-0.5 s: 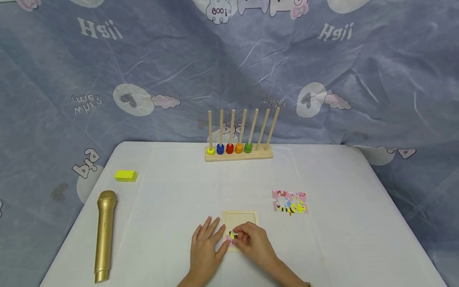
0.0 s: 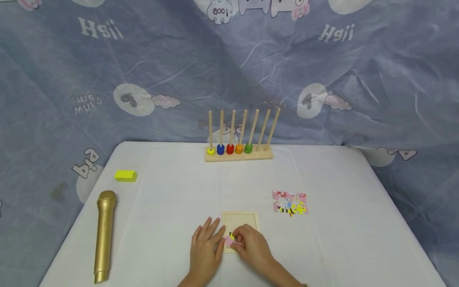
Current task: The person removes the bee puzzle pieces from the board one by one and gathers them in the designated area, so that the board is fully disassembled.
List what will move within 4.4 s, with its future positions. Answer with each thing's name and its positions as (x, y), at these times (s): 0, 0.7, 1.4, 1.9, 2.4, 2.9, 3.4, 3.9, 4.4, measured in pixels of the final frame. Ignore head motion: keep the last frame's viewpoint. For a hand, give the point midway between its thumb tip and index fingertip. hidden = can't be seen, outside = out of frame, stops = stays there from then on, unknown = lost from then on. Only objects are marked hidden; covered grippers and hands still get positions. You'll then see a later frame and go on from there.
pink puzzle piece with yellow and black stripes: (230, 240) (231, 241) (271, 221) (280, 219) stops
right hand: (237, 243) (238, 243) (277, 219) (288, 217) (289, 219) (285, 221) (279, 220) (249, 243) (249, 244)

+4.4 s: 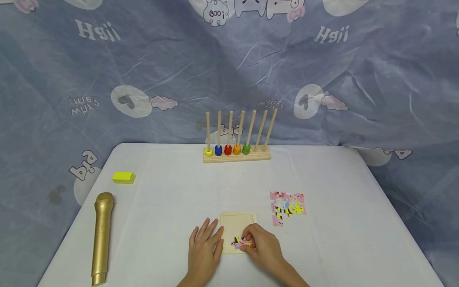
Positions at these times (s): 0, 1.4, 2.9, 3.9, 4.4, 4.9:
pink puzzle piece with black markings: (240, 242) (291, 219) stops
pink puzzle piece with orange patch: (249, 244) (249, 244) (249, 244) (250, 241) (251, 243) (265, 230)
right hand: (247, 244) (300, 216) (300, 220) (257, 242) (257, 246) (266, 230)

